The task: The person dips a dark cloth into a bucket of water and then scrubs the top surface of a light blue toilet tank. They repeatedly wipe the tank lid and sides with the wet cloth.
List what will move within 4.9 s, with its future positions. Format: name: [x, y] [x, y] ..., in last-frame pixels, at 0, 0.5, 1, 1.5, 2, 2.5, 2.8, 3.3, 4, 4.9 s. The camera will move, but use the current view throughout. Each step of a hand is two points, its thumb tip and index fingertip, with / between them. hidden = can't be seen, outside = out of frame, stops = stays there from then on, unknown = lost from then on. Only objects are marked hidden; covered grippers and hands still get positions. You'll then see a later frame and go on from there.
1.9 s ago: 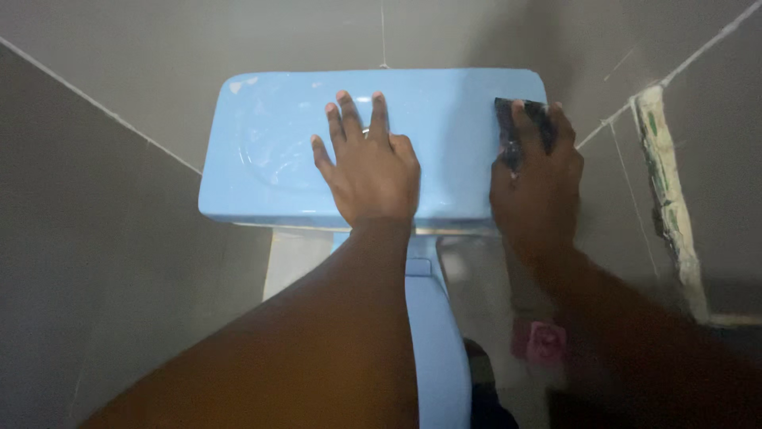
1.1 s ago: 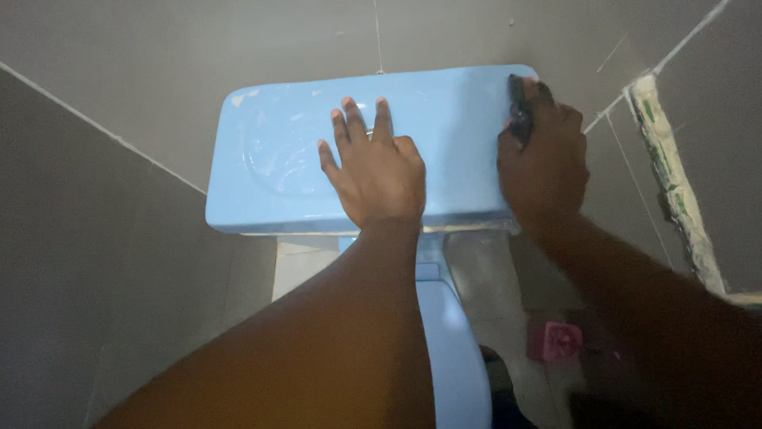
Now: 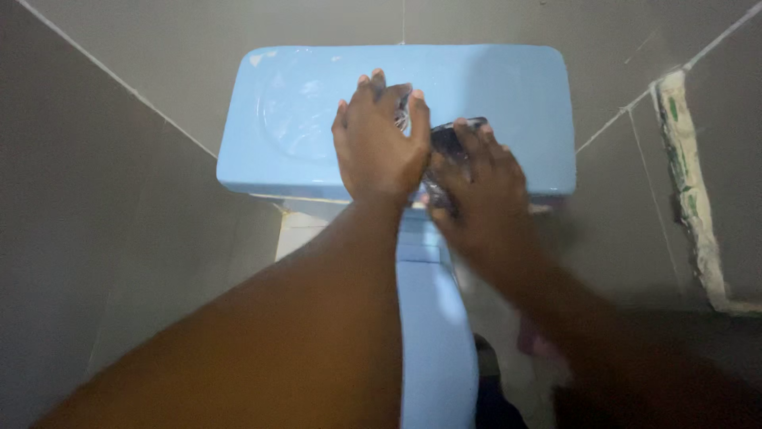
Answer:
dark scrubbing cloth: [457, 153] [423, 144] [358, 157] [344, 154] [375, 148] [342, 147] [467, 159] [439, 153] [336, 133] [306, 141]
left hand: [415, 98]/[404, 89] [424, 110]/[415, 96] [402, 146]/[383, 106] [379, 145]/[360, 112] [396, 142]/[367, 105] [363, 139]/[313, 121] [501, 165]/[471, 124] [466, 157]/[439, 119] [358, 136]/[330, 99] [329, 143]/[305, 102]
right hand: [429, 209]/[433, 149] [409, 199]/[409, 155] [510, 120]/[513, 73] [508, 127]/[517, 75] [510, 127]/[520, 87] [511, 125]/[516, 86] [523, 117]/[515, 95] [527, 114]/[522, 96] [461, 134]/[468, 75] [407, 111]/[398, 61]

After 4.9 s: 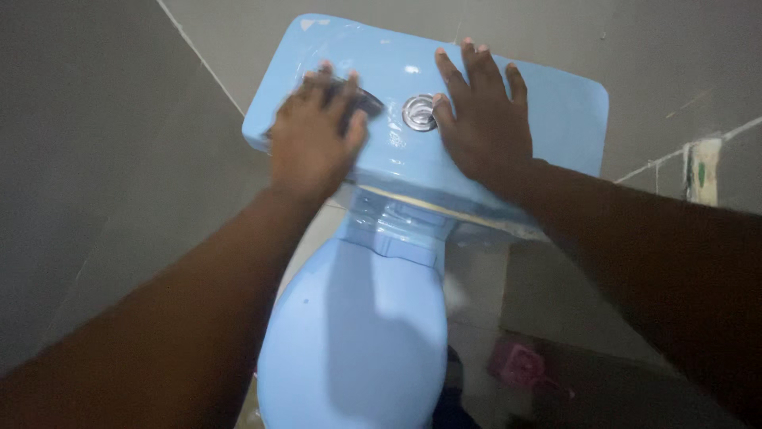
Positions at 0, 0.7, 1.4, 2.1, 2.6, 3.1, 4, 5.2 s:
dark scrubbing cloth: [336, 110] [309, 56] [354, 65] [325, 39] [313, 41] [309, 96] [273, 107] [476, 64]
left hand: [357, 117]/[345, 72] [346, 59]/[329, 11] [392, 72]/[381, 22] [364, 25]/outside [327, 41]/[298, 4] [324, 120]/[310, 76] [295, 113]/[261, 95] [375, 69]/[385, 52]
right hand: [440, 105]/[445, 55] [399, 101]/[433, 35] [409, 77]/[403, 30] [406, 82]/[407, 32] [403, 88]/[408, 35] [403, 87]/[410, 33] [406, 89]/[409, 38] [412, 107]/[432, 49]

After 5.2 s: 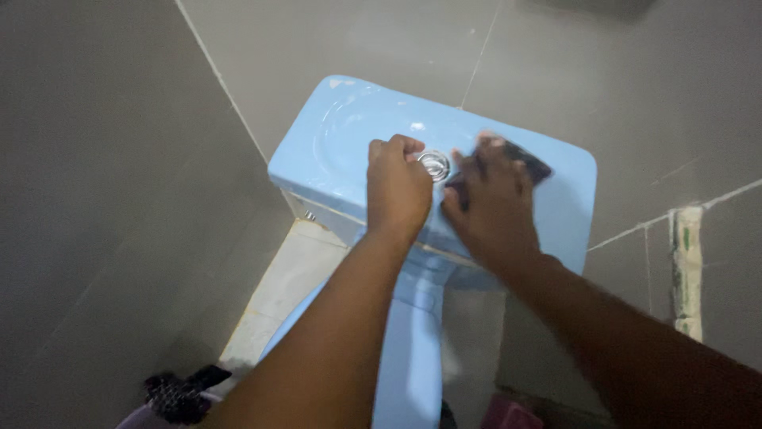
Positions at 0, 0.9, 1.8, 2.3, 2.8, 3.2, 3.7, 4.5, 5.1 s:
dark scrubbing cloth: [502, 167] [498, 199] [500, 207] [491, 189] [523, 177] [481, 178] [496, 193] [509, 181] [509, 221]
left hand: [415, 164]/[421, 148] [427, 182]/[420, 137] [421, 179]/[420, 139] [421, 181]/[421, 143] [419, 181]/[417, 144] [419, 180]/[417, 144] [415, 178]/[414, 142] [415, 178]/[415, 144] [418, 183]/[411, 148]
right hand: [446, 197]/[464, 150] [462, 212]/[491, 163] [458, 234]/[477, 177] [461, 215]/[476, 167] [482, 191]/[503, 147] [449, 198]/[463, 156] [465, 215]/[479, 166] [472, 192]/[493, 162] [469, 242]/[489, 192]

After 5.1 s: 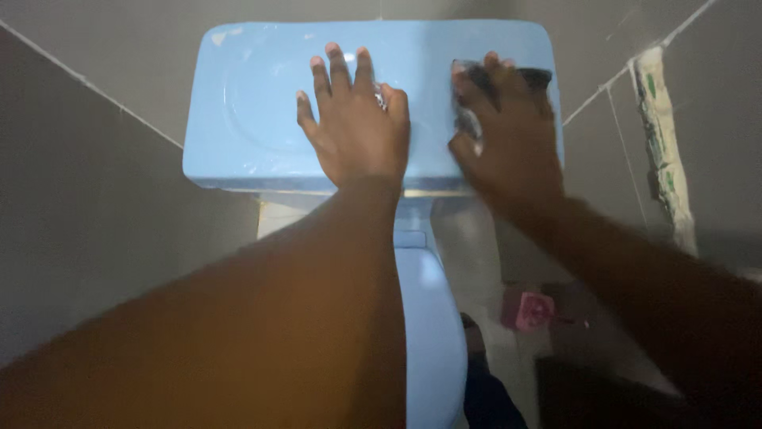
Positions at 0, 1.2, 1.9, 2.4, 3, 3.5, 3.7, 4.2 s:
dark scrubbing cloth: [498, 98] [528, 49] [447, 103] [475, 93] [500, 76] [493, 72] [496, 52] [461, 51]
left hand: [381, 91]/[357, 51] [379, 94]/[358, 52] [375, 101]/[358, 62] [366, 108]/[352, 60] [373, 100]/[353, 52] [373, 103]/[353, 58] [371, 100]/[352, 56] [370, 98]/[346, 52]
right hand: [459, 141]/[465, 71] [482, 82]/[509, 22] [408, 143]/[414, 77] [448, 140]/[445, 71] [462, 117]/[464, 52] [453, 114]/[462, 52] [437, 91]/[454, 27] [416, 97]/[424, 35]

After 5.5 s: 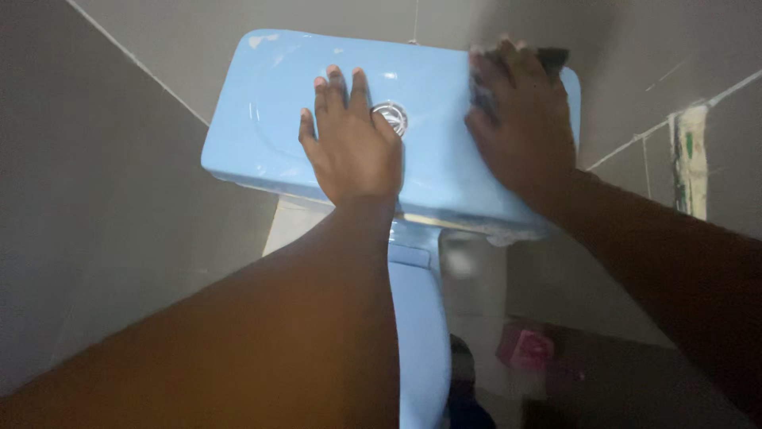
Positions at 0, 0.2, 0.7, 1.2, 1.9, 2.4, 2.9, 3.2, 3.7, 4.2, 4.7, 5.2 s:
dark scrubbing cloth: [514, 79] [459, 122] [479, 94] [482, 122] [452, 104] [468, 110] [470, 112] [427, 90] [424, 98] [458, 106] [476, 114] [457, 119]
left hand: [371, 115]/[352, 68] [372, 115]/[354, 69] [397, 102]/[360, 67] [417, 124]/[382, 92] [484, 118]/[452, 65] [508, 116]/[490, 69] [508, 122]/[495, 74] [463, 98]/[451, 52] [459, 105]/[443, 56] [497, 119]/[488, 68] [511, 130]/[513, 86] [493, 131]/[486, 83]
right hand: [467, 114]/[477, 51] [432, 169]/[432, 104] [437, 140]/[439, 81] [434, 161]/[443, 95] [535, 98]/[545, 60] [538, 88]/[542, 61] [533, 86]/[538, 67] [525, 89]/[537, 61] [521, 92]/[534, 61] [529, 96]/[533, 63] [523, 105]/[531, 66] [524, 110]/[530, 67]

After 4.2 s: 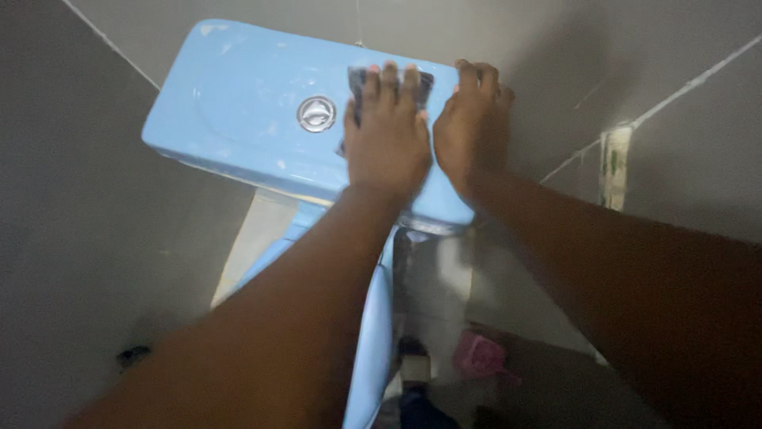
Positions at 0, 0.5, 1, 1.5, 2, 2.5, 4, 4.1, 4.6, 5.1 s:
dark scrubbing cloth: [386, 102] [403, 112] [385, 115] [342, 129] [324, 133] [295, 120] [286, 104] [306, 106] [311, 125] [304, 121]
left hand: [422, 118]/[415, 68] [435, 130]/[438, 87] [419, 130]/[414, 83] [377, 137]/[363, 91] [353, 145]/[335, 99] [329, 127]/[305, 85] [318, 119]/[296, 75] [340, 129]/[322, 83] [340, 142]/[327, 99] [331, 138]/[317, 93]
right hand: [456, 99]/[462, 68] [453, 108]/[459, 70] [454, 112]/[458, 71] [445, 104]/[459, 74] [446, 108]/[460, 75] [443, 106]/[463, 74] [411, 134]/[436, 76] [412, 132]/[437, 78] [389, 149]/[406, 97] [386, 149]/[395, 99]

